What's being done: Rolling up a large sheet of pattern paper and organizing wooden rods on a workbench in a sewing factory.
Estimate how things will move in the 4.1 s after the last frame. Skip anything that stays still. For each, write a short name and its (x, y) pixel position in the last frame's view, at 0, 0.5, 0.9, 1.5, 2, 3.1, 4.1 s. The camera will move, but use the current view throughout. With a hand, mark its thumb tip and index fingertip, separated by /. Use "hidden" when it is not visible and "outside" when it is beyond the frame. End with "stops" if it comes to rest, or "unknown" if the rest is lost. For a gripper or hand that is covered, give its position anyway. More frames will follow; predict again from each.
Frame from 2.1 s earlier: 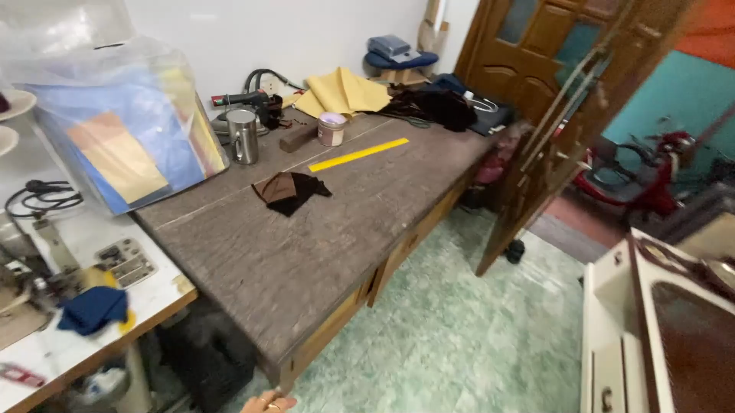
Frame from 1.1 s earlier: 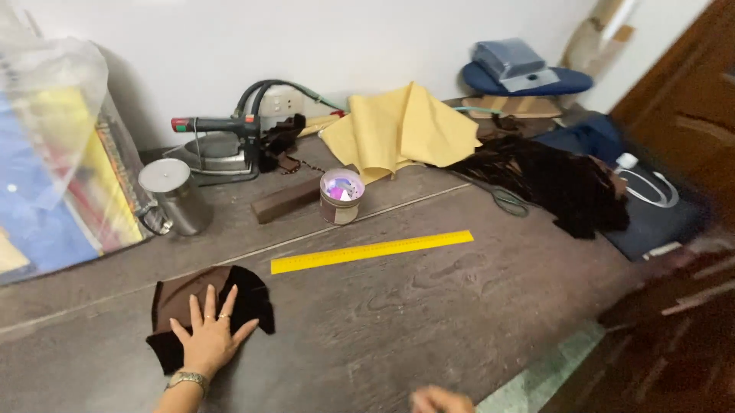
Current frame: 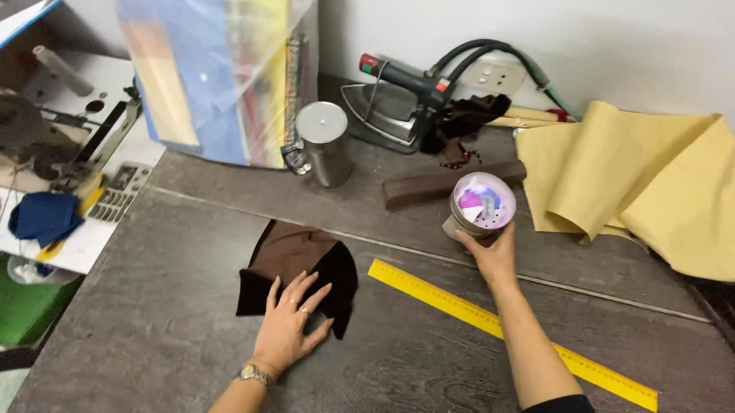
dark brown velvet fabric piece: (299, 273) (327, 294) (373, 361) (372, 355) (369, 349) (428, 331) (418, 376)
yellow ruler: (505, 330) (523, 323) (551, 317) stops
left hand: (332, 321)/(330, 286) (358, 328)/(355, 312) (336, 367)/(326, 353) (339, 411)/(299, 395) (326, 390)/(314, 396) (350, 355)/(353, 338) (358, 304)/(360, 296)
right hand: (459, 233)/(498, 210) (519, 329)/(525, 310) (460, 381)/(468, 372) (421, 395)/(440, 380) (405, 406)/(422, 358) (511, 396)/(488, 370) (472, 360)/(465, 347)

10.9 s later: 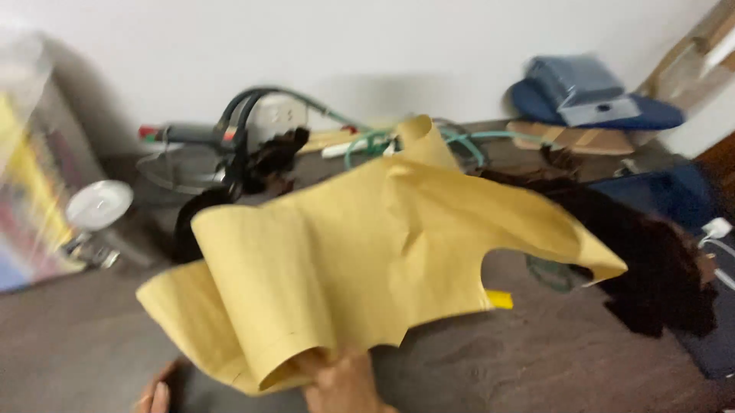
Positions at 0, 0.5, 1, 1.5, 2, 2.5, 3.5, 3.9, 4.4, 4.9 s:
wide yellow paper pattern: (362, 264) (343, 368) (365, 336) (367, 349) (371, 339) (285, 398) (326, 391) outside outside outside
narrow yellow paper pattern: (195, 315) (394, 230) outside outside outside (382, 270) (421, 304) (435, 316) (414, 326) (409, 328)
right hand: (342, 399)/(327, 331) outside (470, 262)/(502, 223) (470, 277)/(485, 259) (479, 279)/(480, 276) (461, 237)/(467, 241) unknown

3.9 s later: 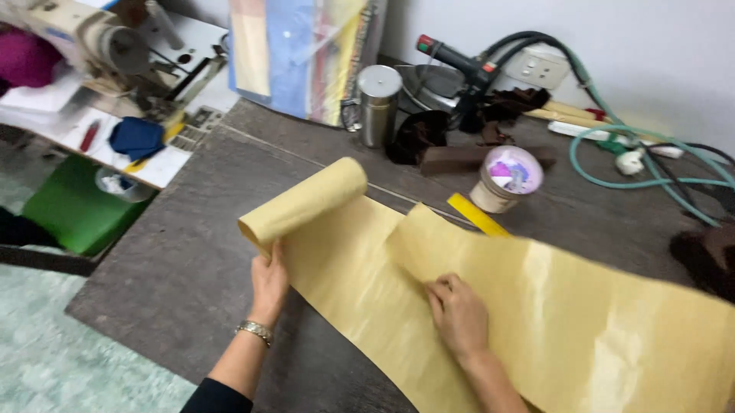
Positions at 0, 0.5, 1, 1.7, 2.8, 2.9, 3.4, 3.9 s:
wide yellow paper pattern: (367, 287) (343, 277) (338, 276) (344, 288) (354, 295) (352, 295) (338, 267) (336, 260)
narrow yellow paper pattern: (586, 333) (553, 325) (546, 323) (548, 325) (550, 330) (549, 330) (524, 316) (499, 292)
left hand: (279, 237)/(273, 266) (271, 244)/(261, 252) (245, 218)/(252, 231) (247, 223)/(249, 210) (245, 234)/(247, 231) (243, 232)/(242, 223) (221, 242)/(231, 225) (242, 240)/(245, 234)
right hand: (430, 290)/(429, 286) (434, 311)/(423, 293) (433, 313)/(423, 292) (431, 312)/(422, 292) (434, 313)/(424, 294) (434, 314)/(424, 295) (431, 311)/(421, 293) (432, 306)/(420, 290)

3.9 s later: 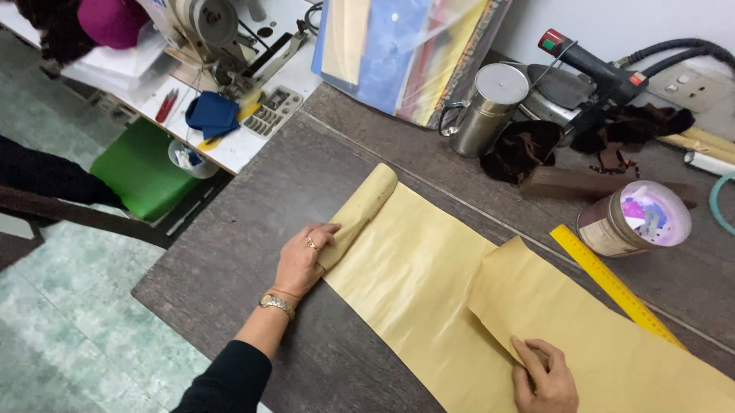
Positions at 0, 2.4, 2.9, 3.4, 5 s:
wide yellow paper pattern: (431, 293) outside outside (508, 400) (496, 395)
narrow yellow paper pattern: (620, 361) (483, 286) (491, 281) (469, 279) (466, 302)
right hand: (528, 360)/(517, 339) outside outside outside outside

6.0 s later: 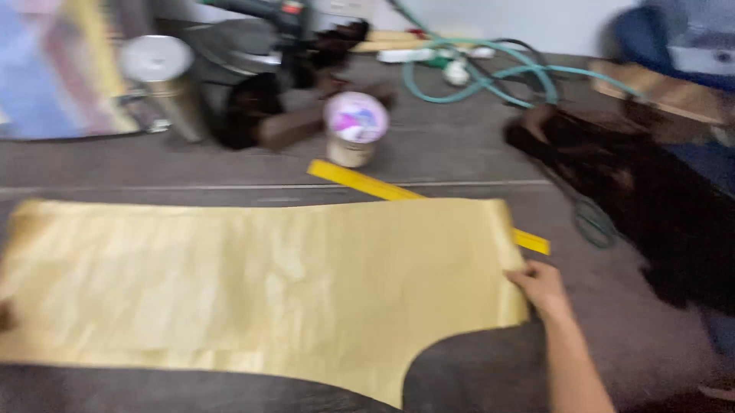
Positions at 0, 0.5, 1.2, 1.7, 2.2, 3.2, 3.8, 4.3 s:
wide yellow paper pattern: (276, 344) (277, 342) (265, 349) (255, 341) (340, 338) (450, 393) outside (469, 411)
narrow yellow paper pattern: (270, 278) (274, 280) (296, 289) (271, 294) (297, 299) (366, 334) stops
right hand: (509, 276)/(515, 278) (512, 279)/(519, 274) (494, 302)/(503, 299) (489, 311)/(501, 315) (484, 318)/(482, 308) (514, 332)/(510, 324) (518, 334)/(504, 328) (514, 337)/(503, 338)

